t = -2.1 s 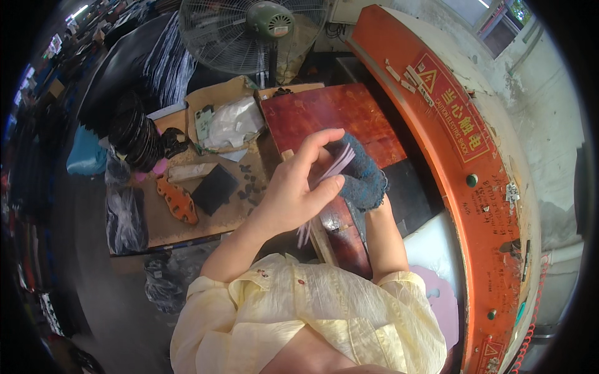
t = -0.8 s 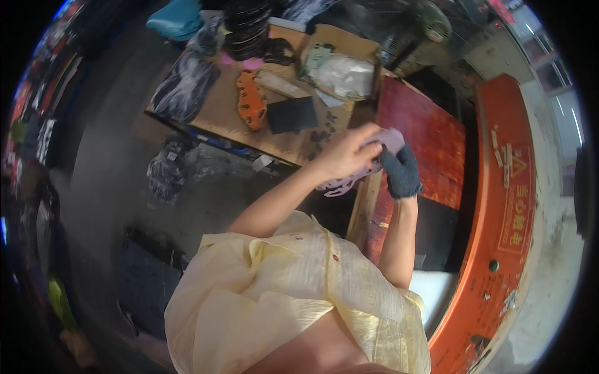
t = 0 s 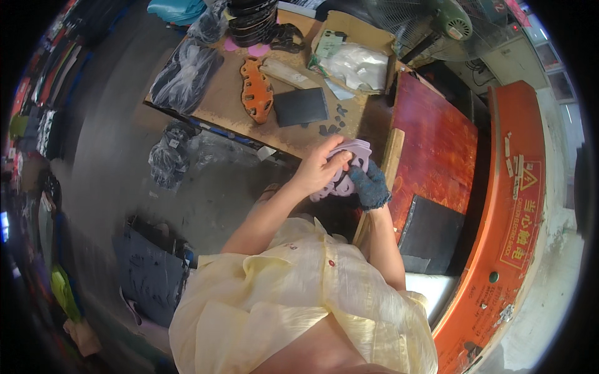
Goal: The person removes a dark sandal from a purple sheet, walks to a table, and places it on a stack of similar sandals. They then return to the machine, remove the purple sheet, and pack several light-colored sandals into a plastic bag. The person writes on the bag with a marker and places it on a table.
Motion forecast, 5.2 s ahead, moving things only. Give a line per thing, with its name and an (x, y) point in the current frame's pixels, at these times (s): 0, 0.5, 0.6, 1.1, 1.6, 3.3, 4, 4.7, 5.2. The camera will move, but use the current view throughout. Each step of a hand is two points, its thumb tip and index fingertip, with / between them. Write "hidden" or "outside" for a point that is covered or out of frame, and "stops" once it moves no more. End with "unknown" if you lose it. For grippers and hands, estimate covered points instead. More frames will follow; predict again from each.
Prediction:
stack of purple sandal cutouts: (344, 170) (331, 183) (329, 184) (301, 155) (259, 150) (261, 102) stops
clear plastic bag: hidden hidden hidden hidden hidden (357, 74) (340, 66) (230, 90) (282, 113)
left hand: (349, 156)/(351, 147) (340, 176)/(342, 181) (342, 174)/(342, 180) (283, 152)/(286, 160) (242, 143)/(246, 140) (359, 65)/(359, 67) (329, 62)/(334, 63) (179, 84)/(187, 81) (282, 75)/(283, 81)
right hand: (350, 169)/(348, 159) (345, 174)/(344, 170) (343, 174)/(343, 170) (318, 162)/(315, 163) (247, 154)/(254, 137) (380, 88)/(382, 86) (353, 81)/(358, 77) (360, 74)/(369, 69) (298, 123)/(302, 119)

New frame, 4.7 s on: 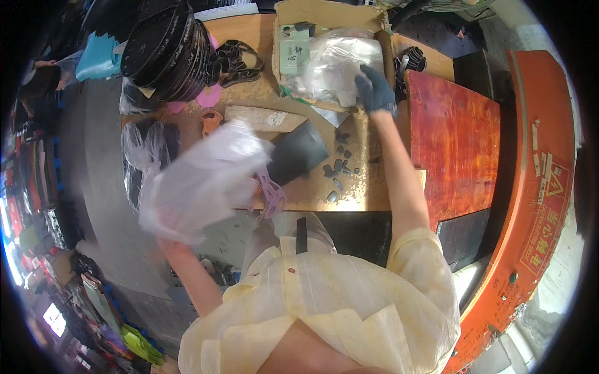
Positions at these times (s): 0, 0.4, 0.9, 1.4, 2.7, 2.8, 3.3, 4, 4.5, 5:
clear plastic bag: (206, 180) (286, 228) (402, 292) (419, 328) (424, 326) (423, 323) (416, 336) (422, 349) (418, 350) (417, 338)
black marker pen: hidden hidden hidden hidden hidden (443, 338) (401, 368) (396, 349) (379, 366) (401, 356)
left hand: (153, 212)/(157, 200) (258, 176)/(263, 178) (353, 286)/(362, 270) (399, 353)/(404, 352) (388, 337)/(391, 340) (387, 335)/(389, 335) (385, 343)/(393, 343) (399, 351)/(407, 355) (387, 352)/(392, 353) (392, 341)/(406, 338)
right hand: (351, 82)/(360, 66) (303, 226)/(305, 211) (396, 321)/(400, 310) (415, 354)/(416, 346) (465, 352)/(466, 351) (433, 345)/(436, 342) outside/(393, 371) (390, 355)/(395, 353) (386, 363)/(381, 363) (406, 355)/(408, 351)

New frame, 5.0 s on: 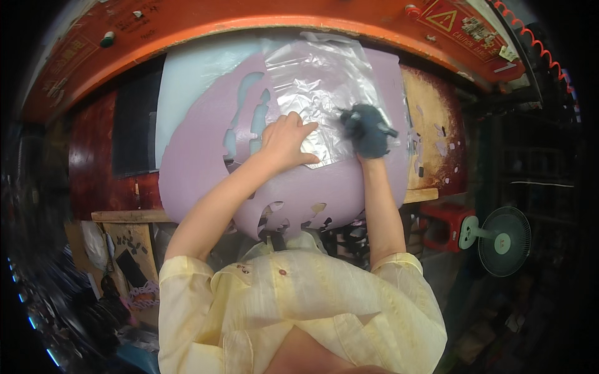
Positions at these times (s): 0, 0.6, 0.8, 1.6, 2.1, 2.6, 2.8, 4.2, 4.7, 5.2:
black marker pen: (369, 123) (368, 129) (353, 133) (357, 135) (353, 139) (353, 139) (353, 141) (356, 136) stops
right hand: (366, 112)/(358, 109) (358, 118)/(354, 122) (343, 125)/(341, 123) (346, 124)/(344, 123) (339, 130)/(339, 129) (341, 131)/(340, 128) (341, 132)/(338, 131) (344, 125)/(344, 126) stops

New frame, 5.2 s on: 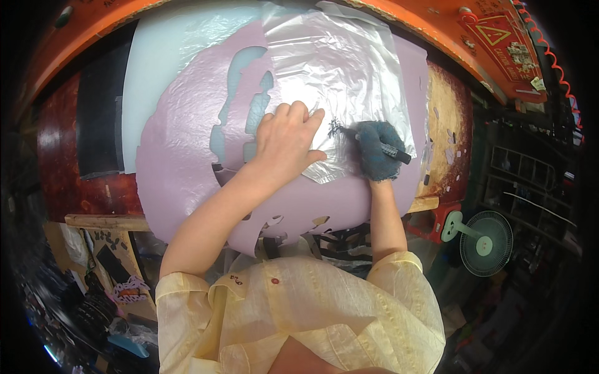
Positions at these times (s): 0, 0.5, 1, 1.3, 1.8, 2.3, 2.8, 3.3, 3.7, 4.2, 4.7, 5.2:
black marker pen: (376, 144) (376, 145) (380, 133) (381, 133) (384, 132) (383, 134) (385, 136) (384, 139) (401, 139) (396, 137) (399, 136) (407, 138)
right hand: (363, 129)/(359, 130) (363, 129)/(359, 130) (371, 118)/(369, 120) (366, 120)/(366, 122) (374, 116)/(371, 119) (371, 119)/(368, 123) (376, 121)/(370, 123) (374, 123)/(368, 122) (393, 121)/(387, 124) (387, 122)/(385, 126) (392, 120)/(388, 125) (401, 122)/(397, 127)

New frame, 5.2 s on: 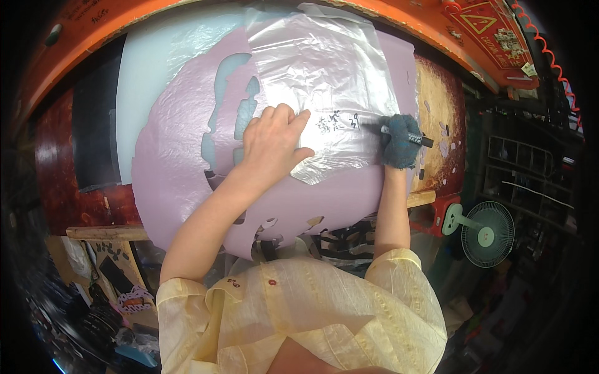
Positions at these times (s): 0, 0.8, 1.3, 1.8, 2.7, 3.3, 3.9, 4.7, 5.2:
black marker pen: (398, 134) (394, 130) (400, 135) (403, 139) (376, 156) (398, 151) (374, 155) (365, 158) (370, 154)
right hand: (391, 118)/(387, 123) (390, 114)/(388, 120) (392, 117)/(391, 125) (398, 125)/(392, 130) (378, 142)/(370, 139) (399, 138)/(391, 140) (368, 144)/(365, 146) (356, 145)/(356, 150) (361, 143)/(362, 147)

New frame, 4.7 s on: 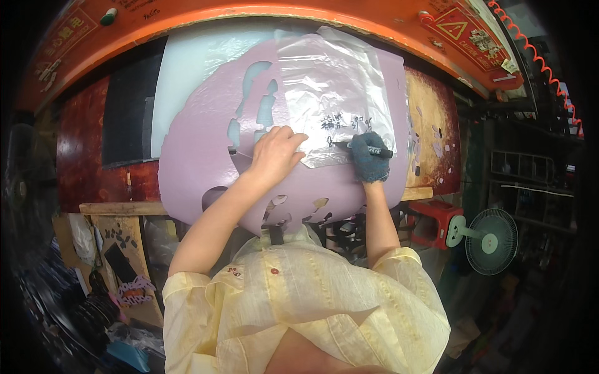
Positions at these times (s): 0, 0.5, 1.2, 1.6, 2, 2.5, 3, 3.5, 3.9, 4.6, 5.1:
clear plastic bag: (334, 98) (334, 98) (334, 98) (334, 98) (334, 98) (334, 98) (334, 98) (273, 76) (81, 208) (115, 315) (106, 330)
black marker pen: (363, 149) (367, 146) (332, 145) (303, 160) (299, 181) (317, 162) (328, 139) (341, 124) (192, 116) hidden hidden
left hand: (301, 155)/(305, 138) (301, 155)/(305, 139) (290, 158)/(304, 113) (287, 188)/(284, 144) (296, 206)/(298, 165) (300, 190)/(320, 138) (289, 120)/(293, 93) (236, 55)/(232, 52) (74, 239)/(72, 238) (129, 319)/(126, 323) (124, 334)/(117, 326)
right hand: (355, 137)/(355, 142) (359, 137)/(361, 141) (323, 135)/(318, 135) (275, 168)/(275, 154) (304, 178)/(303, 176) (335, 155)/(328, 156) (342, 144)/(340, 138) (359, 137)/(355, 126) (205, 126)/(194, 113) (101, 268)/(104, 264) (89, 296)/(89, 297)

